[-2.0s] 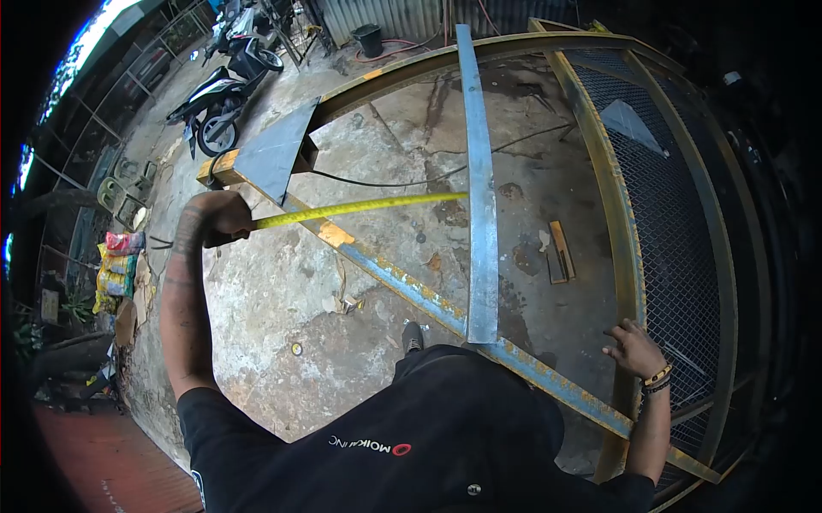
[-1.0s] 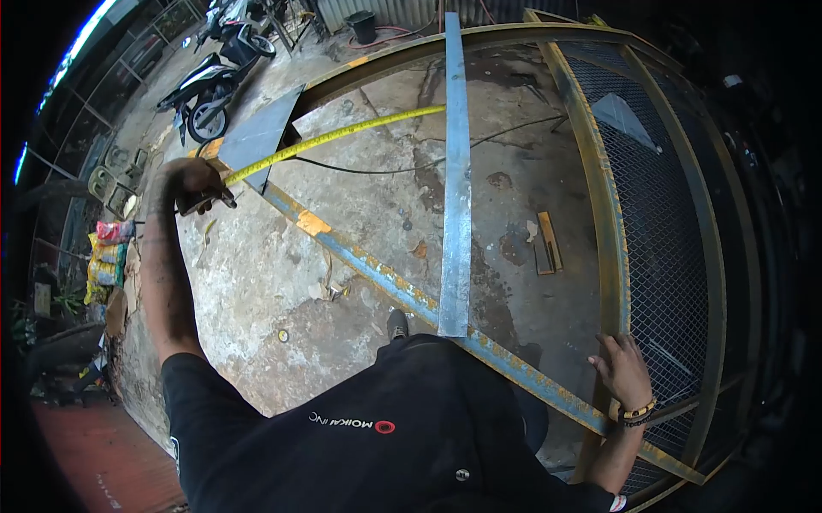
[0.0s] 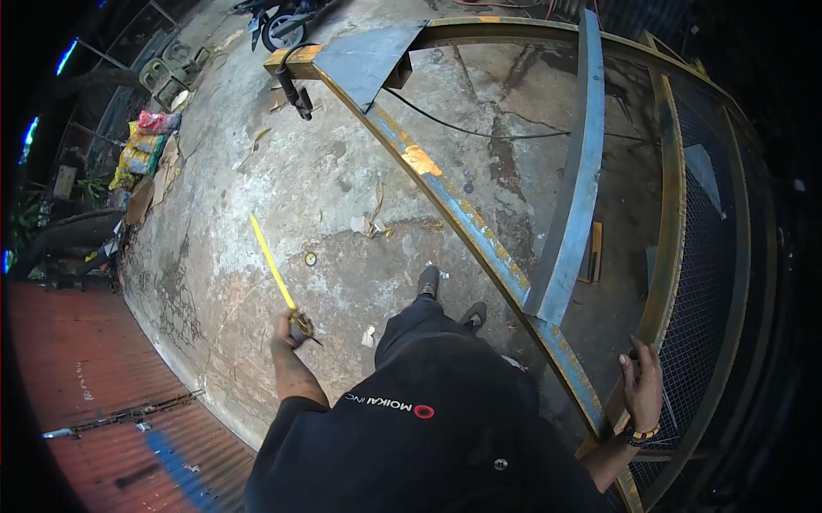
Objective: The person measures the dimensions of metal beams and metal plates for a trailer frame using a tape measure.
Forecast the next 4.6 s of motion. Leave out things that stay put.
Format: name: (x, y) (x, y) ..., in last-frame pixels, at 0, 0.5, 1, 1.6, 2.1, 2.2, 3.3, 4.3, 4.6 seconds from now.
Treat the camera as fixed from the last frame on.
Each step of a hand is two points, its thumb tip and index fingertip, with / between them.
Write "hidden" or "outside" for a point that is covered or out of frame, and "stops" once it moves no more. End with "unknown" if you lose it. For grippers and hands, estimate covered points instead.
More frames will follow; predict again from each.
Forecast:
yellow and black tape measure: (299, 328) (236, 278) (232, 208) (253, 130) (282, 96) (287, 95) (292, 95) (298, 96) (300, 96)
left hand: (295, 307)/(302, 313) (242, 252)/(248, 263) (261, 208)/(250, 217) (287, 129)/(271, 141) (314, 96)/(302, 108) (317, 94)/(305, 106) (324, 95)/(311, 106) (330, 96)/(314, 107) (330, 96)/(314, 107)
right hand: (626, 357)/(636, 338) (372, 358)/(368, 334) (368, 239)/(367, 222) (427, 153)/(407, 167) (445, 125)/(440, 131) (455, 124)/(453, 130) (478, 139)/(475, 143) stops

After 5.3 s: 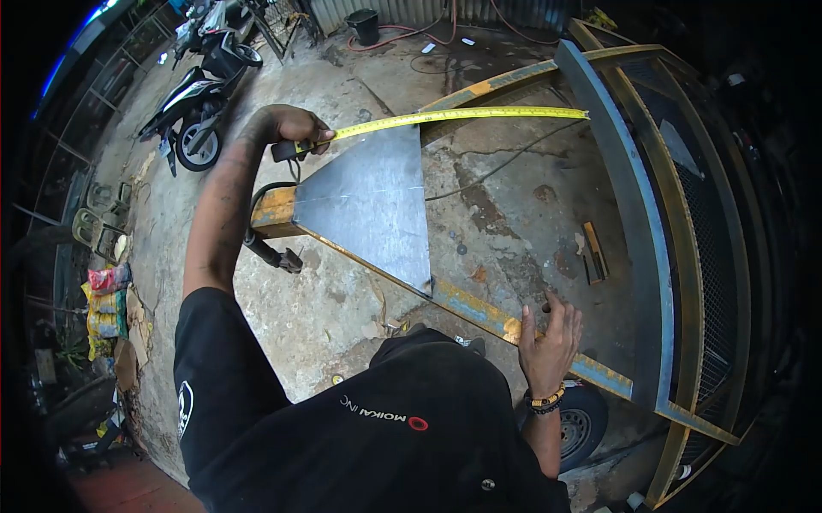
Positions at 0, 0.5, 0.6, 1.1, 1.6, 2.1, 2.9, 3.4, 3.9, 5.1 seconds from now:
yellow and black tape measure: (290, 150) (317, 145) (321, 142) (326, 138) (328, 137) (246, 140) (550, 426) (700, 465) (710, 354) hidden
left hand: (335, 134)/(317, 151) (357, 133)/(342, 148) (359, 134)/(343, 148) (370, 132)/(350, 141) (371, 130)/(351, 141) (263, 92)/(277, 103) (558, 440)/(583, 411) (536, 361)/(533, 367) (403, 444)/(405, 448) (404, 376)/(407, 380)
right hand: (532, 310)/(552, 295) (529, 306)/(546, 293) (531, 305)/(546, 293) (526, 305)/(544, 294) (526, 304)/(542, 294) (535, 313)/(559, 298) (504, 446)/(577, 404) (690, 476)/(713, 451) (705, 363)/(712, 351) (702, 394)/(695, 403)

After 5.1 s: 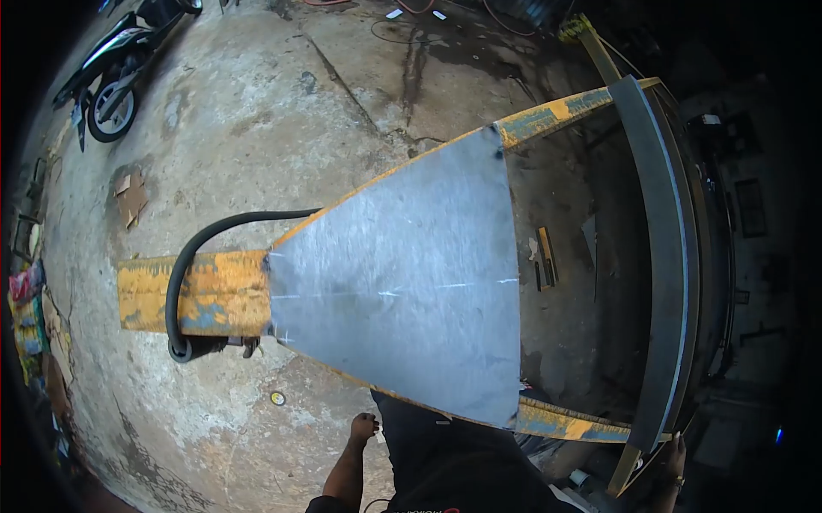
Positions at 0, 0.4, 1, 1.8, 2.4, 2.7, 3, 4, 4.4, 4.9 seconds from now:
blue-grey steel angle bar: (670, 250) (670, 250) (670, 250) (670, 250) (670, 250) (670, 250) (670, 250) (670, 250) (670, 250) (651, 207)
left hand: (373, 414)/(376, 417) (346, 406)/(351, 408) (341, 394)/(343, 385) (317, 418)/(316, 419) (200, 435)/(204, 434) (148, 362)/(150, 365) (120, 313)/(121, 312) (391, 34)/(391, 44) (601, 44)/(609, 53) (630, 88)/(636, 99)
right hand: (678, 433)/(669, 435) (700, 399)/(708, 380) (699, 475)/(703, 445) outside outside unknown

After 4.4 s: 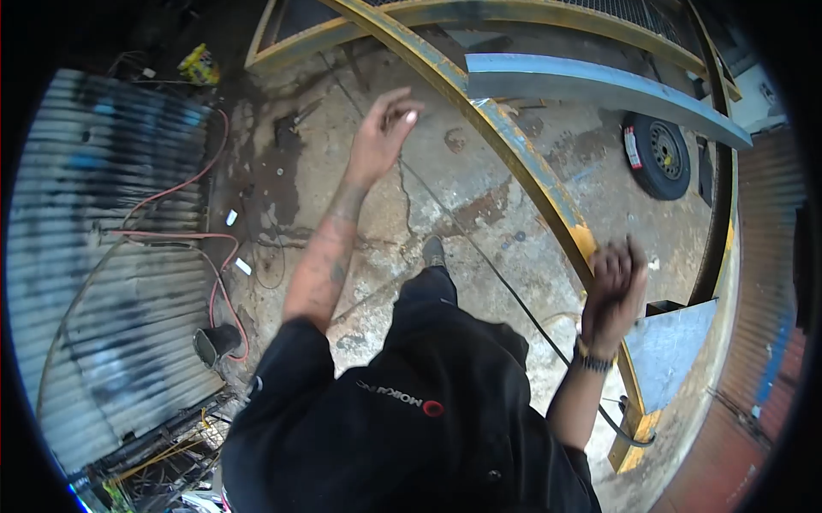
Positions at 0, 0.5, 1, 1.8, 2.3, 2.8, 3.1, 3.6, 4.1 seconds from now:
blue-grey steel angle bar: (627, 87) (621, 101) (607, 109) (610, 114) (610, 112) (618, 59) stops
left hand: (413, 114)/(411, 93) (457, 62)/(465, 51) (458, 87)/(475, 74) (460, 88)/(473, 74) (459, 88)/(473, 73) (455, 89)/(471, 73) (449, 88)/(478, 55) (426, 334)/(415, 330) (517, 390)/(515, 384)
right hand: (647, 270)/(631, 236) (545, 63)/(539, 80) (547, 72)/(533, 75) (558, 79)/(537, 75) (542, 70)/(534, 77) (558, 94)/(570, 103) (489, 230)/(512, 202) (550, 426)/(551, 424) (645, 458)/(645, 454)

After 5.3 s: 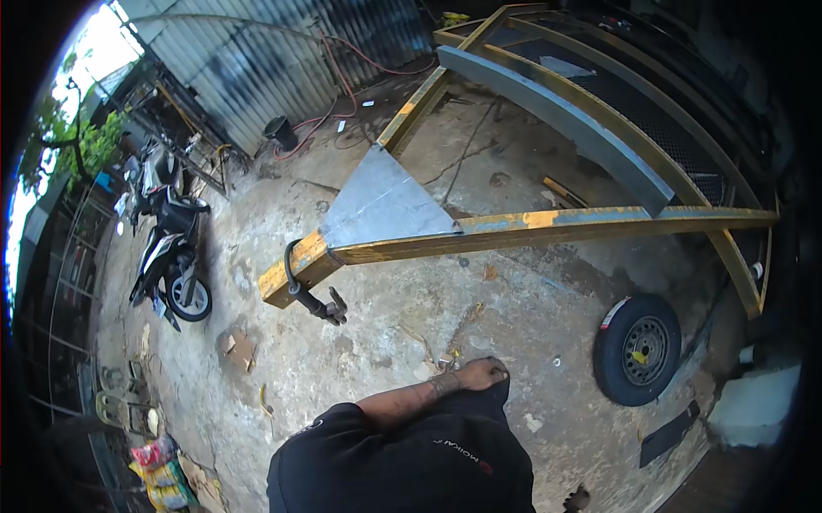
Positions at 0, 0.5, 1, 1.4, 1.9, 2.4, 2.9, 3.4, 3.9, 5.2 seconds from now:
blue-grey steel angle bar: (565, 118) (565, 118) (565, 118) (579, 164) (581, 155) (587, 157) (592, 166) (588, 154) (595, 161) (584, 134)
left hand: (503, 375)/(502, 371) (630, 209)/(628, 209) (629, 161)/(601, 169) (652, 173)/(615, 170) (652, 168)/(617, 166) (651, 167)/(615, 162) (648, 170)/(613, 164) (645, 166)/(611, 160) (647, 163)/(610, 156) (607, 173)/(583, 170)
right hand: (573, 484)/(578, 488) (703, 239)/(701, 238) (676, 164)/(655, 174) (668, 186)/(647, 189) (667, 186)/(646, 191) (667, 184)/(650, 192) (669, 180)/(646, 188) (668, 177)/(647, 186) (667, 178)/(648, 185) (709, 211)/(702, 196)

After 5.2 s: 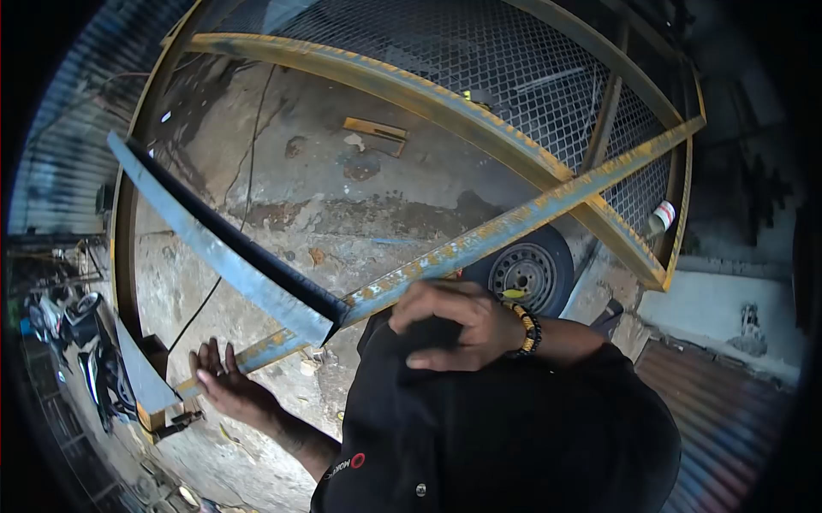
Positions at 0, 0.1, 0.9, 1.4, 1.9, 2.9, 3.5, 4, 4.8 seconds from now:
yellow and black tape measure: (473, 99) (473, 99) (483, 97) (483, 39) (235, 463) (172, 458) (160, 438) (179, 441) (173, 442)
left hand: (198, 375)/(192, 350) (182, 390)/(175, 364) (207, 496)/(188, 485) (277, 475)/(262, 453) (261, 478)/(238, 418) (176, 435)/(184, 442) (166, 414)/(171, 426) stops
right hand: (416, 365)/(401, 326) (471, 371)/(457, 342) (513, 112)/(469, 80) (488, 58)/(462, 16) (290, 489)/(250, 448) (175, 302)/(178, 307) (199, 264)/(204, 273) (204, 255)/(207, 264) (196, 262)/(199, 270)

